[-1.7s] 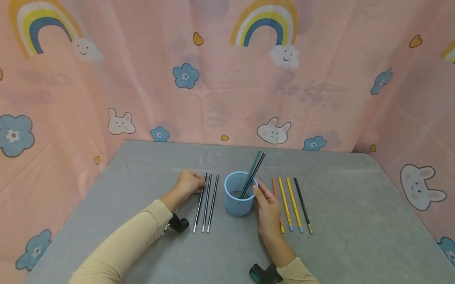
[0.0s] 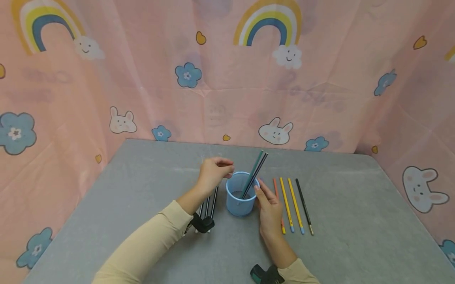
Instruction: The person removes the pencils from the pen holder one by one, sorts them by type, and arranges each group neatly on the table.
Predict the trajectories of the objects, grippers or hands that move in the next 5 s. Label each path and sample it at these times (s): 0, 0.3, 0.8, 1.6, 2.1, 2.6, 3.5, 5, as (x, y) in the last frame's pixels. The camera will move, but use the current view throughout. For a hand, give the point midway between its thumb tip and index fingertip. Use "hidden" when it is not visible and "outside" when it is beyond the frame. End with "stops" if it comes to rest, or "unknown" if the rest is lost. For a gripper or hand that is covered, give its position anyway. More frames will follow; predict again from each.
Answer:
green pencil: (252, 174) (252, 174) (252, 174) (250, 166) (236, 159) (219, 166) (208, 180) (197, 202)
left hand: (240, 165) (252, 165) (261, 165) (259, 153) (244, 144) (229, 149) (220, 163) (208, 186)

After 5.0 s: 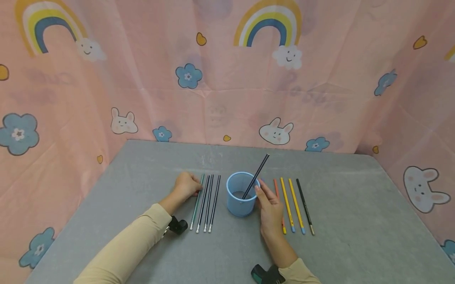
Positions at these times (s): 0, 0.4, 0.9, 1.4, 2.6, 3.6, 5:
black striped pencil: (256, 177) (256, 177) (256, 177) (256, 177) (252, 172) (225, 152) (196, 189)
left hand: (208, 187) (212, 176) (238, 167) (253, 166) (261, 165) (232, 141) (207, 176)

